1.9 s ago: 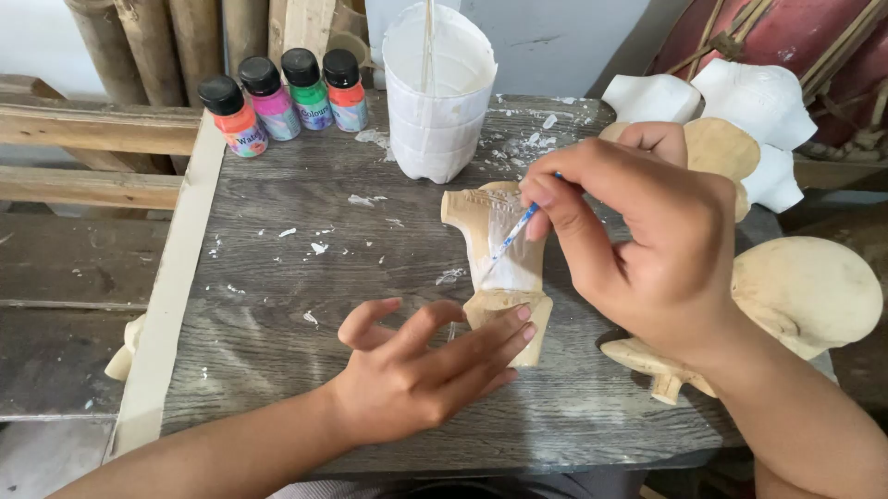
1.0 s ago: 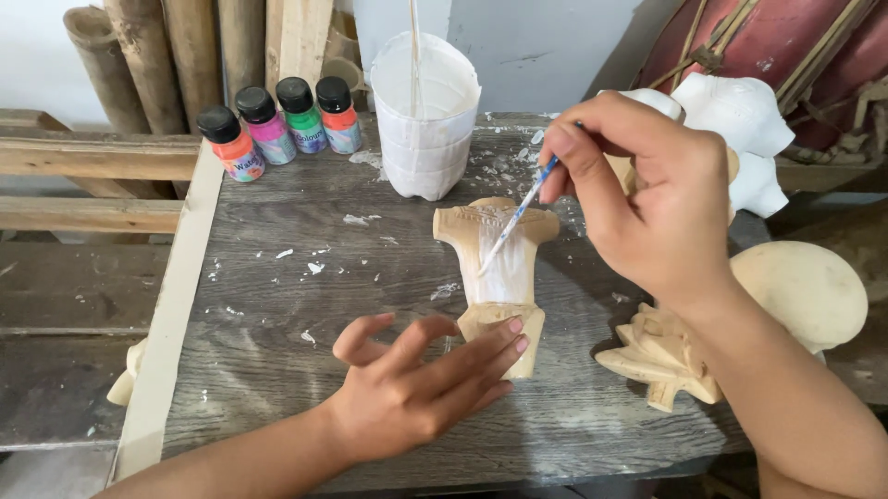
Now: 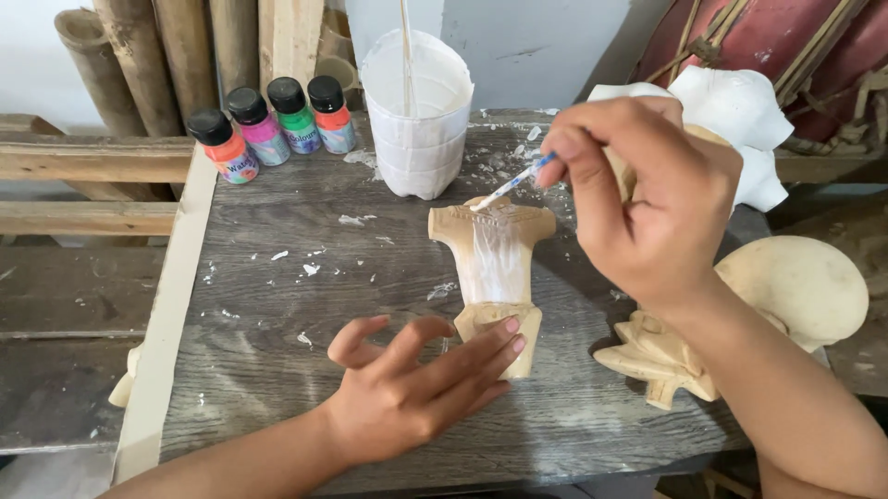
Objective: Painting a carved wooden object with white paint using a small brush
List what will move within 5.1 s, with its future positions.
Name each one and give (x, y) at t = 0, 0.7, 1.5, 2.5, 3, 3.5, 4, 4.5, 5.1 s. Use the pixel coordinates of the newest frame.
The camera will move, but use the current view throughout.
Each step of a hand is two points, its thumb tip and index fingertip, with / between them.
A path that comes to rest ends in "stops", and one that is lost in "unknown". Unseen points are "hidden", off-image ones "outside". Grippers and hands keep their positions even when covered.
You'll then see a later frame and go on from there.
small blue-handled paintbrush: (519, 180) (507, 207) (512, 215) (497, 261) (522, 174) (506, 249) (541, 180) (524, 243) (543, 203)
right hand: (571, 122)/(554, 154) (556, 162)/(544, 195) (556, 171)/(541, 198) (526, 233)/(517, 245) (589, 117)/(568, 149) (536, 213)/(530, 236) (591, 85)/(579, 126) (555, 211)/(546, 232) (583, 114)/(568, 151)

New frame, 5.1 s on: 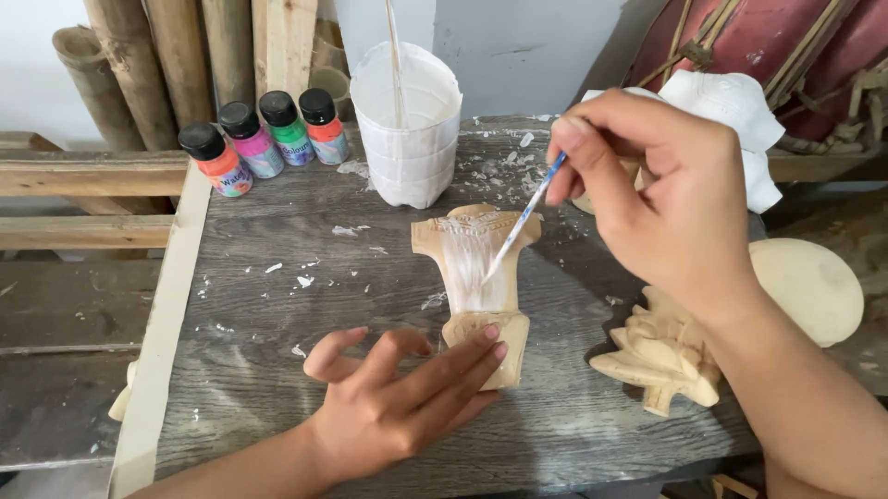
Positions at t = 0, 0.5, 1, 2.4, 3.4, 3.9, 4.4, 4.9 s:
small blue-handled paintbrush: (527, 213) (521, 226) (523, 251) (404, 60) (412, 74) (471, 83) (523, 92) (543, 217)
carved wooden puppet torso: (480, 291) (478, 290) (476, 291) (468, 295) (465, 295) (462, 290) (464, 295) (471, 293)
right hand: (563, 124)/(551, 161) (556, 185)/(541, 213) (551, 182)/(541, 207) outside/(427, 25) (407, 23)/(420, 56) unknown

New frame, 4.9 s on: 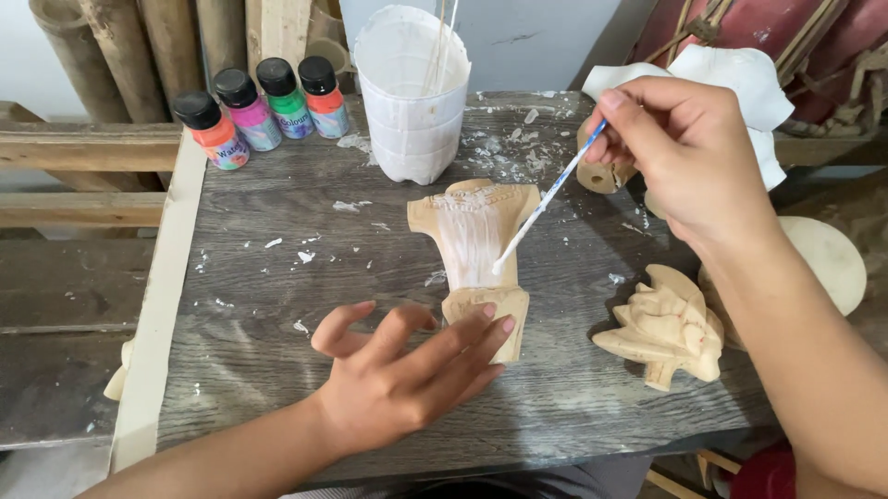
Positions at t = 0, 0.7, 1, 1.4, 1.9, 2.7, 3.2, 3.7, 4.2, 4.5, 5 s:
small blue-handled paintbrush: (552, 191) (544, 219) (548, 272) (586, 253) (568, 157) (561, 170) (565, 272) (551, 166) (539, 225) (577, 252) (583, 184)
right hand: (608, 94)/(589, 128) (621, 230)/(592, 243) (607, 340)/(605, 315) (690, 205)/(655, 216) (653, 74)/(624, 114) (657, 127)/(621, 146) (656, 256)/(628, 262) (642, 85)/(610, 129) (609, 238)/(591, 235) (660, 209)/(635, 218) (677, 106)/(642, 140)

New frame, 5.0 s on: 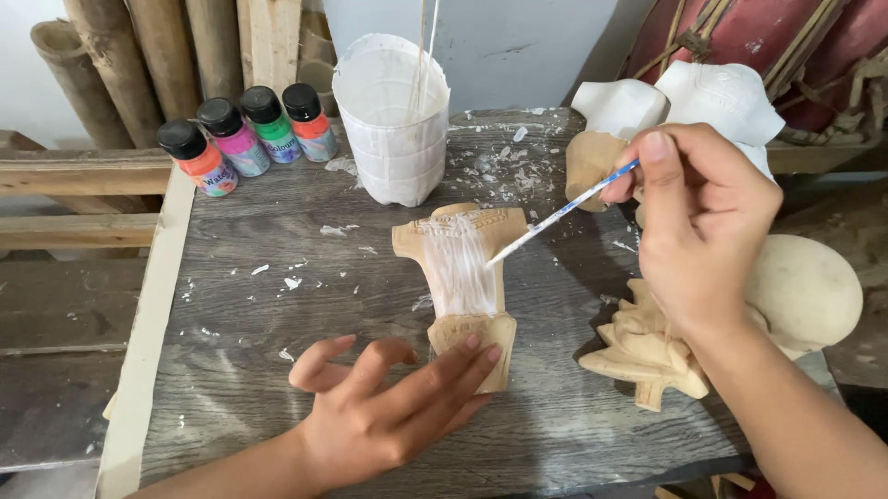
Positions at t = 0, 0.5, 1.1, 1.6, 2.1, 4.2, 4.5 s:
small blue-handled paintbrush: (563, 212) (547, 255) (568, 237) (571, 238) (534, 236) (375, 53) (366, 63)
left hand: (485, 385)/(491, 351) (482, 385)/(489, 351) (482, 384)/(489, 350) (479, 383)/(487, 348) (479, 386)/(480, 348) (481, 391)/(466, 343) (479, 391)/(462, 347)
right hand: (654, 135)/(622, 167) (633, 256)/(610, 261) (655, 161)/(624, 190) (666, 176)/(635, 198) (612, 244)/(616, 227) outside/(466, 18) (373, 75)/(365, 82)

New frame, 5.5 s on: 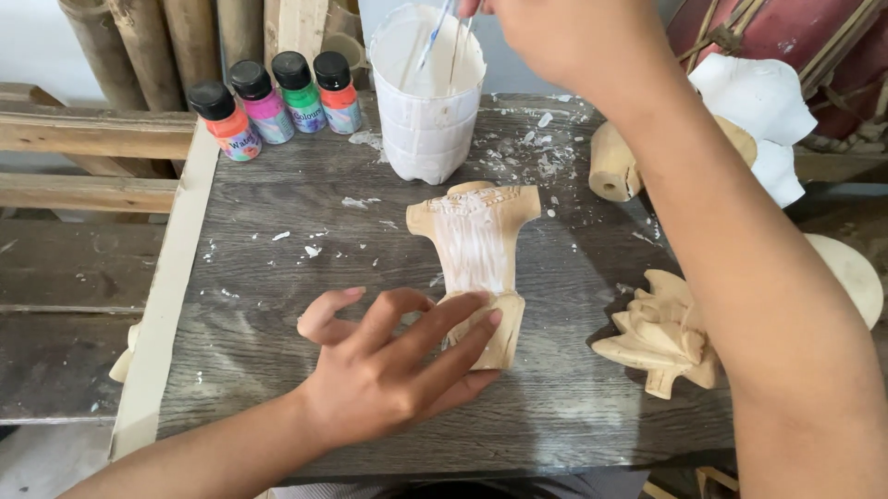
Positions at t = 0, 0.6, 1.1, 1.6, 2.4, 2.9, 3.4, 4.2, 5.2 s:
small blue-handled paintbrush: hidden hidden (610, 143) (600, 174) (609, 255) (608, 220) (612, 209) (624, 191) (615, 227)

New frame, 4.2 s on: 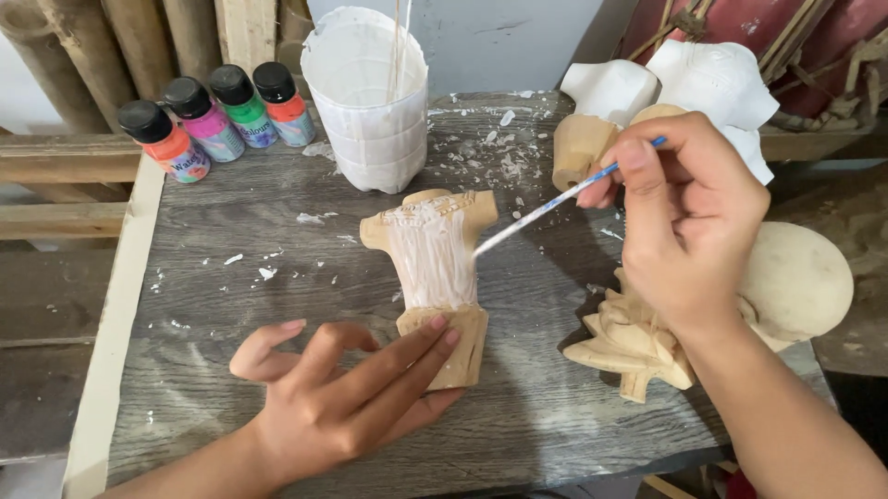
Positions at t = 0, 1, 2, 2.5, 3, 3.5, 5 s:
small blue-handled paintbrush: (566, 195) (556, 236) (557, 213) (557, 198) (554, 182) (540, 185) (574, 191)
right hand: (632, 139)/(615, 163) (628, 198)/(608, 208) (626, 161)/(610, 185) (644, 137)/(620, 163) (626, 131)/(606, 158) (619, 127)/(599, 150) (660, 127)/(637, 149)

